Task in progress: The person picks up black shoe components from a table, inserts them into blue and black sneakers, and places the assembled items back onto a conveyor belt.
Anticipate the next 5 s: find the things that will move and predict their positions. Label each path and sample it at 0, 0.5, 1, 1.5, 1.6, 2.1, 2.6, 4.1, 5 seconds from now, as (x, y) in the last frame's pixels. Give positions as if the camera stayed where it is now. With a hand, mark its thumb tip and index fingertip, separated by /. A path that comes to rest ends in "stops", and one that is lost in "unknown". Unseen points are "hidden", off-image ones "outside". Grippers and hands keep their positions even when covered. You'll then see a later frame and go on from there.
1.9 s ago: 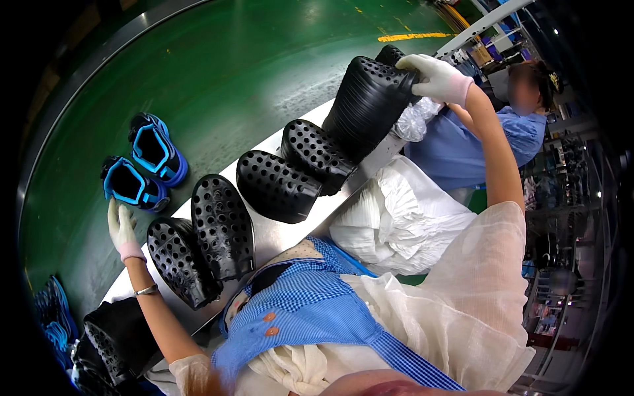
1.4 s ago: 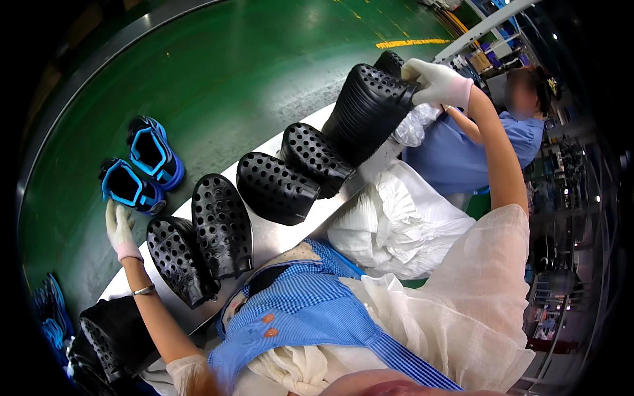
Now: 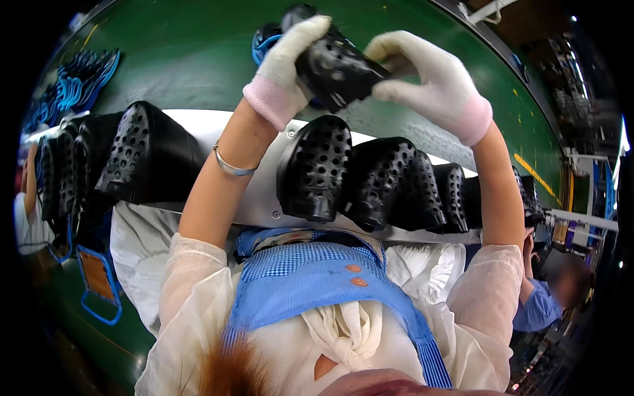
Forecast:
black perforated shoe insert: (332, 64) (283, 72) (294, 55) hidden hidden hidden hidden hidden hidden
black perforated shoe insert: hidden hidden hidden hidden hidden hidden (527, 197) (495, 107) (302, 64)
blue and black sneaker: (268, 46) (268, 46) (279, 61) (276, 63) (274, 64) (267, 62) (256, 58) (209, 60) (209, 60)
left hand: (307, 17)/(336, 27) (256, 54)/(272, 60) (305, 88)/(300, 80) (302, 93)/(295, 90) (302, 94)/(293, 91) (297, 91)/(287, 90) (275, 81)/(262, 84) (301, 63)/(296, 31) (286, 73)/(283, 63)
right hand: (380, 93)/(374, 52) (297, 82)/(321, 80) (309, 55)/(330, 49) (284, 58)/(282, 55) (283, 59)/(280, 56) (273, 57)/(276, 57) (533, 129)/(534, 122) (504, 143)/(525, 117) (319, 70)/(334, 69)

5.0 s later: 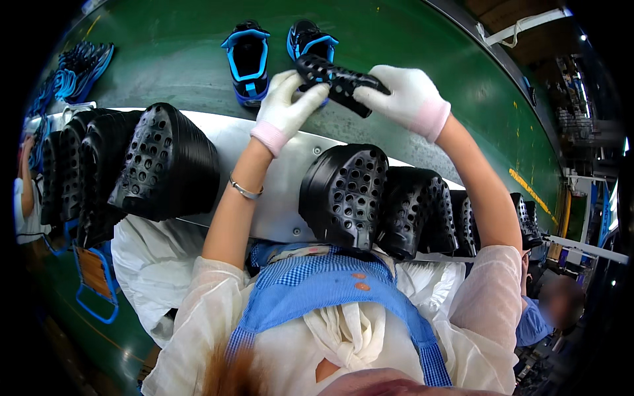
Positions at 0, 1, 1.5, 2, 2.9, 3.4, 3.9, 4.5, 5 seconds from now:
blue and black sneaker: (311, 48) (299, 59) (298, 55) (273, 45) (258, 47) stops
left hand: (323, 89)/(317, 76) (330, 96)/(318, 95) (326, 89)/(309, 87) (290, 92)/(287, 58) (246, 180)/(245, 162) (244, 182)/(248, 164) (249, 181)/(249, 163) (263, 194)/(258, 171) (262, 193)/(258, 167)
right hand: (361, 94)/(373, 92) (303, 63)/(304, 61) (310, 66)/(314, 57) (491, 258)/(488, 251) (387, 241)/(389, 244) (404, 232)/(403, 234) stops

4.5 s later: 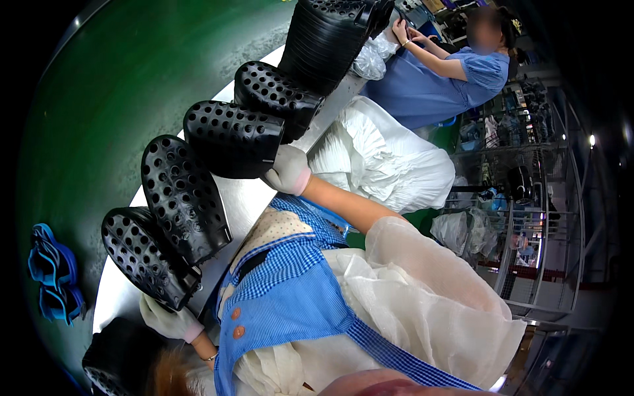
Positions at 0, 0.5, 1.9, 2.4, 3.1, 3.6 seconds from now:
left hand: (164, 295)/(143, 291) (163, 294)/(142, 288) (168, 302)/(147, 290) (175, 300)/(158, 288) (182, 299)/(162, 286) (179, 292)/(156, 280)
right hand: (264, 168)/(259, 158) (260, 167)/(262, 160) (278, 193)/(270, 177) (271, 193)/(258, 183) (274, 195)/(263, 182) (280, 197)/(276, 185)

